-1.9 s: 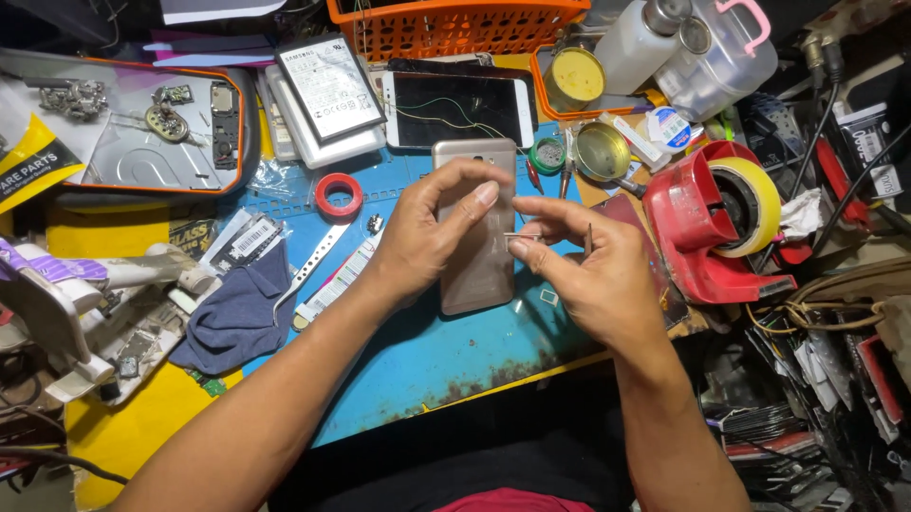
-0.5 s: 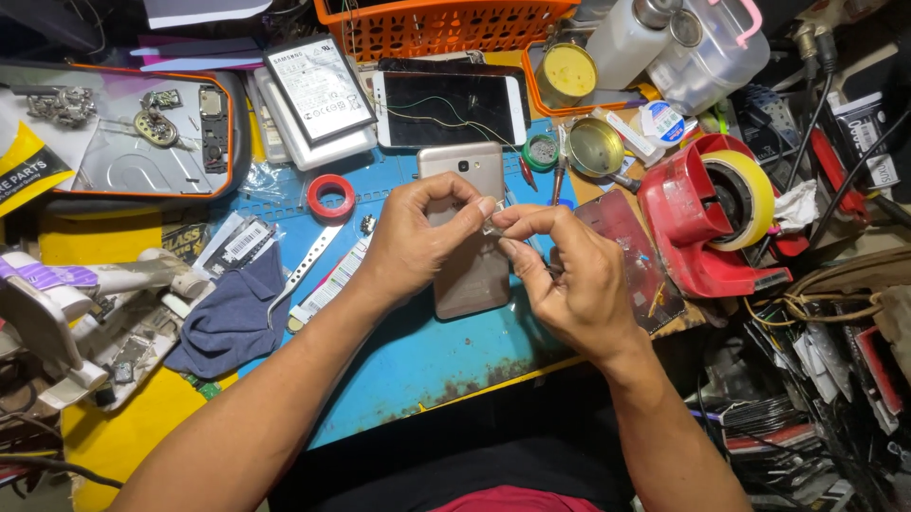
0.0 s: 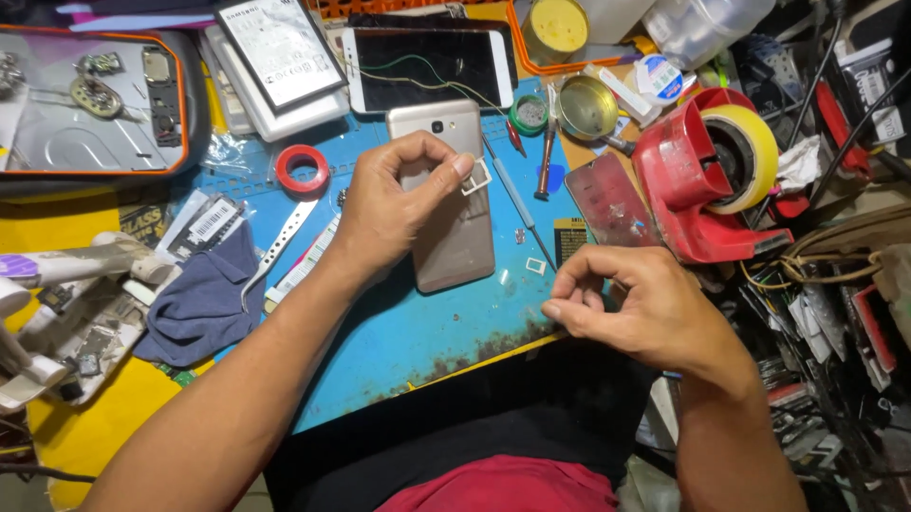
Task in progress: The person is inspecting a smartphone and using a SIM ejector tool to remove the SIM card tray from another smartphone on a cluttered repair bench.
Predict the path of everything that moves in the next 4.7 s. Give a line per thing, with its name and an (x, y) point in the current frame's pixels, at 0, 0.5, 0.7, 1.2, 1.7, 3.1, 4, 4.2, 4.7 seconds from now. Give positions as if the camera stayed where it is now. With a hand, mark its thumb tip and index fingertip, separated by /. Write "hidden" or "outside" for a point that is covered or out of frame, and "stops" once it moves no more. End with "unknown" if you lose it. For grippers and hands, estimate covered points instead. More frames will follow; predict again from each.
gold Samsung smartphone: (443, 196) (446, 195) (446, 195) (446, 196) (433, 220) (409, 201) stops
larger SIM card tray: (475, 176) (477, 176) (481, 177) (505, 171) (510, 230) (465, 252) (460, 259) (458, 261) hidden
metal tweezers: (567, 269) (582, 297) (600, 283) (580, 199) (611, 270) (555, 288) (545, 263) (542, 256) (582, 246)
left hand: (471, 160)/(467, 172) (476, 159)/(467, 172) (477, 162)/(469, 177) (462, 143)/(471, 118) (435, 136)/(431, 79) (414, 136)/(376, 65) (423, 146)/(383, 66) (427, 153)/(384, 68) (419, 141)/(379, 70)
right hand: (555, 309)/(560, 302) (547, 305)/(549, 288) (550, 275)/(547, 266) (514, 185)/(512, 163) (520, 236)/(519, 216) (473, 262)/(475, 241) (463, 267)/(459, 248) (459, 265)/(458, 255) (518, 231)/(511, 217)

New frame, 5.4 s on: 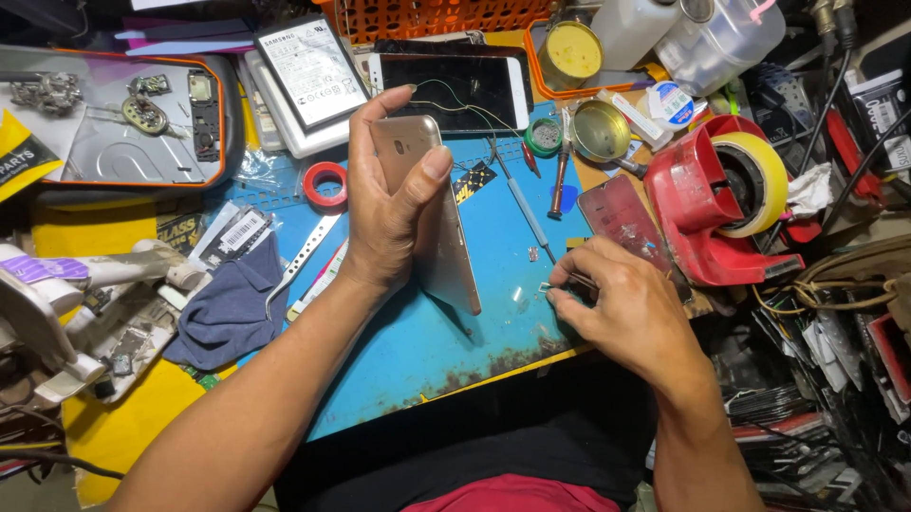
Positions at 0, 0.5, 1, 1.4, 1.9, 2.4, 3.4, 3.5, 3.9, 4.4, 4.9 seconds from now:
gold Samsung smartphone: (433, 215) (432, 217) (434, 218) (438, 220) (437, 218) (478, 204) (472, 208) stops
small SIM card tray: (545, 287) (522, 253) (477, 234) (482, 239) hidden hidden hidden hidden hidden hidden hidden
metal tweezers: (581, 286) (616, 280) (576, 258) (561, 263) (563, 224) (592, 234) (495, 240) (491, 251) (493, 247) (485, 239) (504, 253)
left hand: (441, 157)/(409, 95) (443, 160)/(413, 96) (447, 163)/(412, 98) (466, 177)/(412, 104) (462, 174)/(412, 110) (447, 151)/(510, 150) (418, 136)/(513, 155) (415, 135)/(510, 156) (415, 134)/(512, 159) (440, 153)/(505, 161) (441, 153)/(493, 162)
right hand: (559, 295)/(560, 283) (538, 257)/(531, 247) (489, 235)/(494, 226) (494, 244)/(498, 238) (479, 233)/(483, 231) (526, 220)/(516, 212) (476, 234)/(474, 223) (476, 247)/(474, 239) (479, 242)/(479, 237) (472, 236)/(475, 227) (477, 252)/(461, 236)

